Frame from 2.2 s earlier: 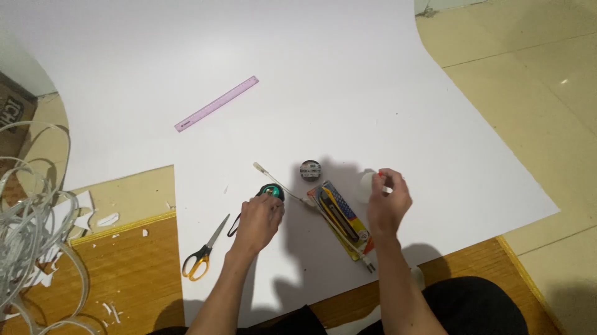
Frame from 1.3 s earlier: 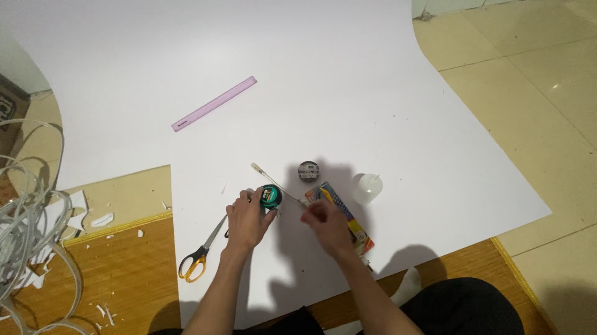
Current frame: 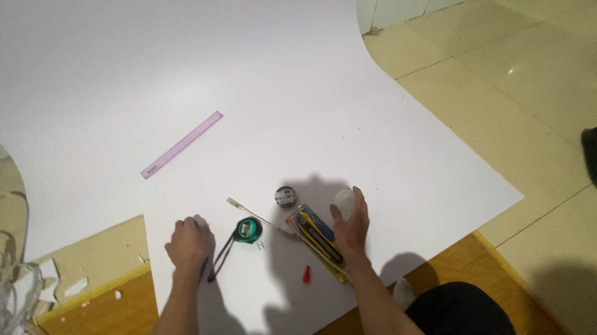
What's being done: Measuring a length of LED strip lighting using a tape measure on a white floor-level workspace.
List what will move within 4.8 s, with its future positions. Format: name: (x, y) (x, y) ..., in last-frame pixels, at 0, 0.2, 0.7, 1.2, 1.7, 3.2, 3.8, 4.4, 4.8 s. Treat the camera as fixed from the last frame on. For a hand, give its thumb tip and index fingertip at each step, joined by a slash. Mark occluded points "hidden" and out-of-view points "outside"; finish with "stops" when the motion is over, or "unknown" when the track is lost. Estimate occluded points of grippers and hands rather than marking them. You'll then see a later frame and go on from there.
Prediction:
translucent glue bottle: (344, 203) (342, 195) (277, 250) (270, 320) outside (290, 334) outside outside (224, 294)
black and orange scissors: (158, 326) (158, 326) (158, 326) (158, 326) (158, 326) (158, 326) (158, 326) (158, 326) outside
left hand: (205, 228)/(197, 230) (204, 232)/(201, 232) (214, 244)/(231, 232) (262, 289)/(270, 292) outside (243, 266)/(246, 255) (243, 292)/(237, 288) (158, 288)/(160, 278) (167, 322)/(169, 301)
right hand: (332, 205)/(353, 188) (327, 194)/(348, 182) (263, 255)/(276, 226) (248, 328)/(249, 276) outside/(282, 317) outside/(281, 301) outside outside/(276, 303) (222, 304)/(213, 273)

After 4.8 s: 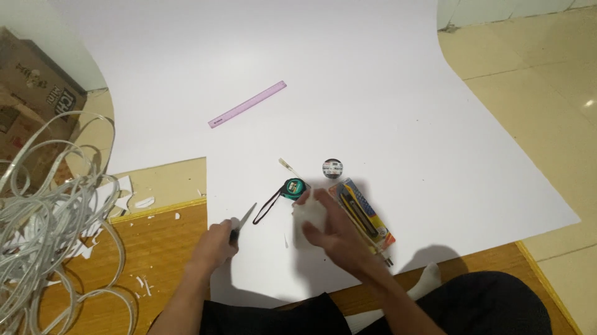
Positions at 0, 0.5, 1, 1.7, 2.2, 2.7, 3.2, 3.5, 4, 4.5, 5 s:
translucent glue bottle: (309, 220) (260, 241) (216, 252) (214, 260) (212, 262) (212, 257) (203, 261) (194, 268) (199, 268) (219, 251) (302, 210)
black and orange scissors: (235, 233) (157, 234) (97, 284) (121, 273) (123, 275) (119, 275) (107, 283) (103, 279) (88, 278) (121, 279) (170, 257)
left hand: (232, 249)/(235, 233) (204, 245)/(192, 234) (185, 296)/(184, 292) (197, 299)/(191, 271) (195, 300)/(190, 273) (186, 297)/(186, 294) (174, 304)/(168, 304) (170, 305)/(170, 302) (146, 295)/(143, 279) (148, 303)/(142, 297) (177, 274)/(177, 275)
right hand: (302, 230)/(297, 205) (239, 241)/(245, 238) (204, 248)/(208, 240) (204, 258)/(201, 256) (200, 262)/(198, 257) (200, 254)/(199, 250) (190, 262)/(185, 252) (182, 268)/(178, 264) (187, 272)/(191, 271) (202, 252)/(206, 249) (290, 222)/(297, 198)

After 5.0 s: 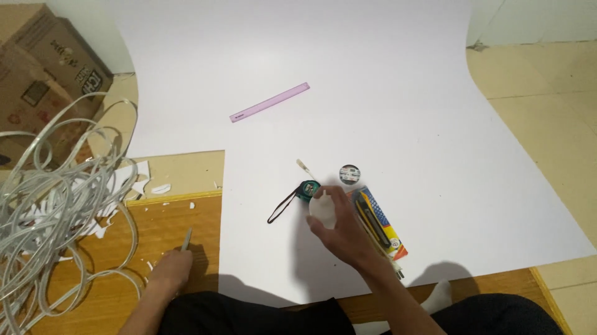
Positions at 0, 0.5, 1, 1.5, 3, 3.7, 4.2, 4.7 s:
translucent glue bottle: (323, 211) (404, 240) (489, 245) (482, 243) (344, 216) (342, 220) stops
black and orange scissors: (184, 248) (190, 265) stops
left hand: (183, 266)/(182, 268) (272, 238)/(267, 235) (310, 235)/(301, 234) (299, 233)/(300, 237) (320, 193)/(322, 188) (325, 193)/(327, 191) (332, 203)/(334, 202) (335, 204)/(337, 210)
right hand: (310, 223)/(318, 199) (386, 268)/(381, 218) (432, 270)/(459, 227) (420, 271)/(449, 238) (327, 223)/(336, 201) (326, 230)/(331, 202) stops

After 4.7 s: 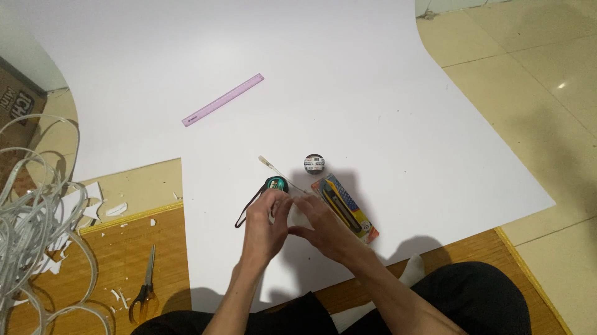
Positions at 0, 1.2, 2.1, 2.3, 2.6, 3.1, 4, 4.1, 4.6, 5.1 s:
translucent glue bottle: (300, 218) (399, 171) (403, 176) stops
small red bottle cap: (332, 236) (332, 236) hidden hidden hidden (410, 194) (396, 199) stops
green tape measure: (276, 185) (276, 185) (280, 191) (283, 187) (284, 184) (262, 183) (329, 226) (325, 232) (292, 232) (288, 229)
left hand: (290, 199)/(294, 206) (277, 216)/(276, 206) (284, 206)/(269, 181) (288, 199)/(275, 176) (292, 196)/(279, 176) (270, 200)/(246, 170) (328, 245)/(314, 200) (335, 241)/(332, 218) (299, 234)/(293, 218) (296, 231)/(289, 216)
right hand: (289, 228)/(290, 202) (382, 177)/(408, 161) (326, 235)/(328, 223) (328, 235)/(327, 228) (336, 225)/(334, 221) (407, 198)/(411, 198) (339, 226)/(331, 210) (327, 237)/(319, 218) (345, 220)/(360, 198) (354, 215)/(359, 207)

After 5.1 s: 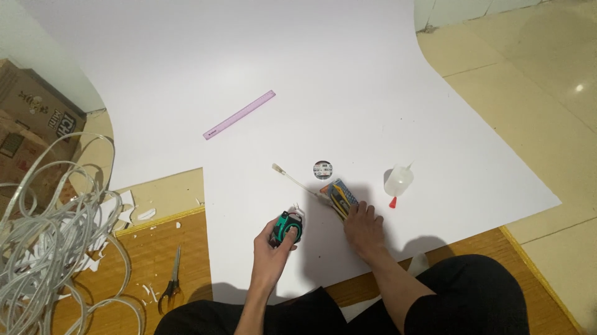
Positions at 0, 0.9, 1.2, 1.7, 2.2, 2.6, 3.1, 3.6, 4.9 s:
green tape measure: (286, 228) (278, 227) (276, 226) (273, 224) (278, 222) (300, 242) (294, 252) (294, 264) (285, 282)
packaged utility knife with white power cord: (345, 204) (361, 160) (362, 164) (354, 140) (352, 150) stops
left hand: (295, 231)/(289, 218) (285, 228)/(281, 218) (282, 230)/(276, 219) (280, 229)/(275, 217) (289, 230)/(284, 217) (309, 259)/(309, 235) (297, 267)/(293, 248) (302, 272)/(289, 258) (284, 244)/(258, 213)
right hand: (353, 220)/(357, 212) (359, 161)/(364, 155) (354, 182)/(363, 159) (357, 148)/(360, 143) (303, 173)/(309, 181) (316, 241)/(314, 235) (322, 237)/(325, 234) (341, 175)/(336, 181) (263, 206)/(263, 201)

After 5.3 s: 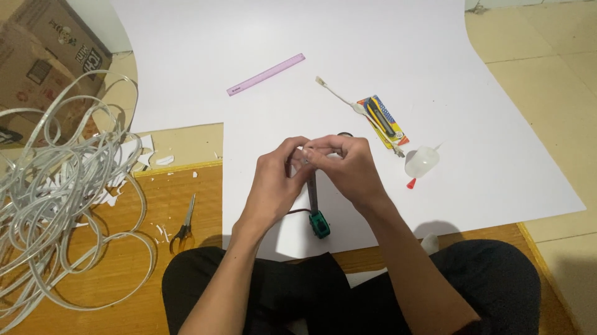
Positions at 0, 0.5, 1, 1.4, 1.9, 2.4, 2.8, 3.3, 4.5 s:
green tape measure: (319, 224) (319, 224) (333, 185) (322, 189) (320, 190) (320, 192) (320, 191) (331, 186) (336, 185)
left hand: (314, 168)/(313, 148) (293, 162)/(295, 145) (233, 196)/(231, 197) (228, 202)/(225, 201) (230, 202)/(227, 205) (231, 203)/(227, 209) (232, 204)/(227, 206) (226, 202)/(222, 207) (227, 203)/(222, 207)
right hand: (307, 152)/(308, 148) (309, 238)/(317, 215) (328, 196)/(329, 174) (319, 197)/(318, 178) (318, 196)/(315, 178) (318, 198)/(315, 180) (318, 199)/(316, 180) (330, 191)/(328, 175) (337, 190)/(334, 175)

